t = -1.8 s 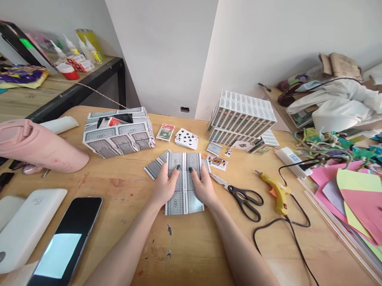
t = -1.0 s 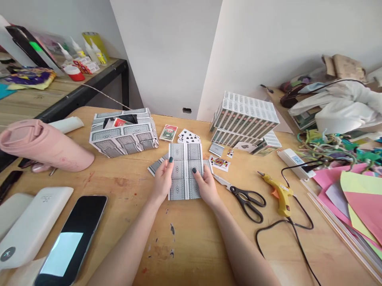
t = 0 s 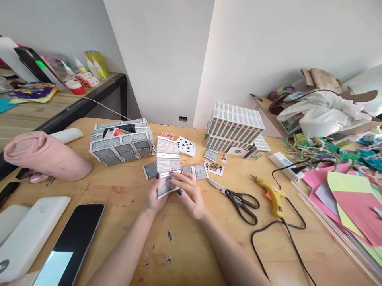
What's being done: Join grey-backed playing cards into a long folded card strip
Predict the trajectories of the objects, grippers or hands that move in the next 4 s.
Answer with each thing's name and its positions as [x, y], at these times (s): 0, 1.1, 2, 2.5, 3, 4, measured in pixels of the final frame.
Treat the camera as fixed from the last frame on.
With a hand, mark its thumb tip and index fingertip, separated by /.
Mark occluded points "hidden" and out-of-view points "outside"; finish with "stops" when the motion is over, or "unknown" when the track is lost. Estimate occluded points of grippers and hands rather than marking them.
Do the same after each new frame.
large panel of joined grey-backed cards: [168, 166] [152, 175] [174, 193] [172, 195] [171, 205] [174, 206]
grey-backed two-card strip: [194, 172] [196, 171] [199, 175] [200, 172] [188, 170] [183, 169]
left hand: [161, 173]/[174, 163] [130, 163]/[161, 156] [174, 180]/[174, 174] [173, 177]/[172, 168] [177, 180]/[175, 165] [175, 173]/[174, 168]
right hand: [178, 193]/[168, 183] [201, 176]/[195, 170] [201, 171]/[199, 167] [201, 172]/[206, 170] [196, 175]/[198, 170] [189, 175]/[188, 172]

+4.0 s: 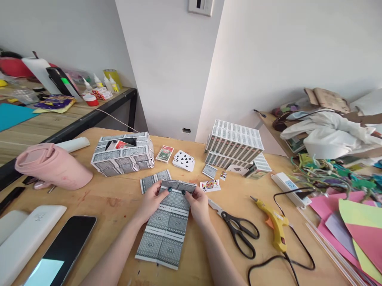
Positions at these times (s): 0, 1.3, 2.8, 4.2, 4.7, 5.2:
large panel of joined grey-backed cards: [166, 226] [176, 226] [181, 237] stops
grey-backed spades playing card: [184, 160] [184, 160] [175, 190] stops
left hand: [170, 190]/[171, 184] [168, 185]/[166, 175] [180, 208]/[170, 173] [174, 189]/[173, 187] stops

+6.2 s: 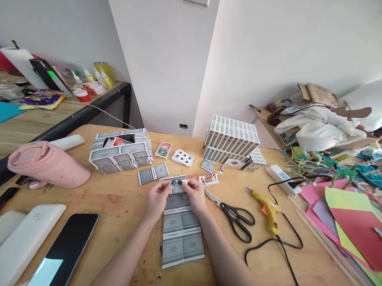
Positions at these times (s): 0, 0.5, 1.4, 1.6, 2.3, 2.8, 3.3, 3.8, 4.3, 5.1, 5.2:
grey-backed spades playing card: [177, 186] [175, 195] [174, 185] [174, 185] [174, 185] [175, 183] [176, 183] [176, 183] [178, 183] stops
left hand: [173, 184]/[173, 184] [174, 188]/[173, 189] [172, 184]/[171, 186] [172, 183]/[168, 189] [174, 183]/[171, 186] [176, 187]/[171, 190] [177, 186]/[171, 191] [176, 187]/[171, 191] [177, 187]/[171, 191] [177, 189]/[169, 199] [177, 189]/[171, 200]
right hand: [181, 183]/[180, 186] [177, 192]/[178, 194] [179, 185]/[178, 190] [177, 186]/[179, 191] [177, 187]/[180, 188] [179, 188]/[182, 186] stops

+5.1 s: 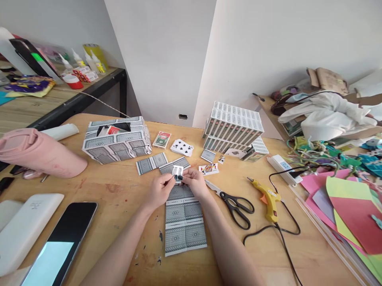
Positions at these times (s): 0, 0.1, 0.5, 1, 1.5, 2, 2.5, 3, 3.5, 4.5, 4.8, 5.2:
grey-backed spades playing card: [178, 173] [178, 173] [178, 176] [176, 179] [175, 179] [174, 180] [175, 182] [175, 181] [175, 184] [176, 178] [175, 176] [174, 173]
left hand: [175, 178]/[168, 189] [175, 178]/[169, 190] [176, 177]/[171, 188] [173, 176]/[166, 187] [171, 173]/[167, 183] [171, 174]/[163, 185] [173, 175]/[165, 185] [168, 170]/[169, 180] [170, 174]/[166, 183] [173, 176]/[169, 188] [172, 174]/[168, 185] [172, 174]/[166, 185]
right hand: [177, 178]/[182, 178] [178, 178]/[182, 177] [178, 179]/[182, 179] [176, 181]/[183, 181] [175, 182]/[181, 182] [175, 183]/[181, 182] [176, 178]/[183, 183] [177, 176]/[181, 181] [177, 180]/[183, 185] [177, 171]/[180, 181] [181, 168]/[179, 177] [183, 153]/[190, 141]

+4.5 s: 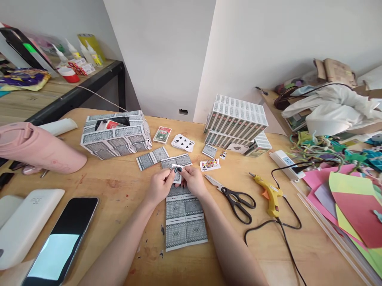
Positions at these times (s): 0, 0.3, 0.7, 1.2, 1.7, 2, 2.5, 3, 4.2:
grey-backed six of spades card: [183, 142] [183, 142] [182, 143] [181, 143] [163, 167] [168, 171] [176, 167] [172, 163] [175, 166]
left hand: [174, 172]/[170, 184] [173, 169]/[169, 181] [172, 169]/[167, 181] [161, 164]/[165, 170] [160, 163]/[158, 153] [166, 165]/[166, 159] [171, 178]/[173, 156] [173, 173]/[169, 155] [173, 169]/[172, 160]
right hand: [178, 167]/[181, 177] [182, 164]/[180, 172] [184, 148]/[191, 136] [184, 153]/[190, 140] [172, 177]/[170, 166] [172, 183]/[175, 171] [187, 168]/[185, 168] [185, 170]/[181, 169] [181, 169]/[182, 164]

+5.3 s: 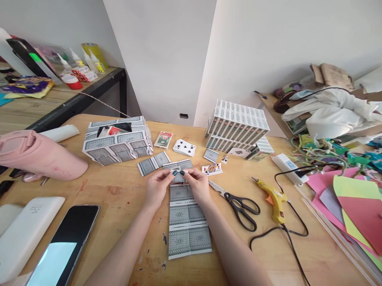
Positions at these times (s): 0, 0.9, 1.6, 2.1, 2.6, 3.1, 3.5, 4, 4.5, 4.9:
left hand: [175, 174]/[174, 171] [175, 174]/[174, 172] [174, 172]/[175, 171] [172, 172]/[171, 178] [171, 171]/[171, 179] [169, 172]/[169, 181] [174, 173]/[172, 181] [171, 172]/[173, 177] [170, 173]/[171, 180] [171, 171]/[172, 176]
right hand: [183, 173]/[182, 172] [182, 174]/[182, 174] [177, 181]/[178, 184] [178, 179]/[180, 182] [178, 179]/[180, 183] [178, 180]/[179, 184] [180, 175]/[180, 179] stops

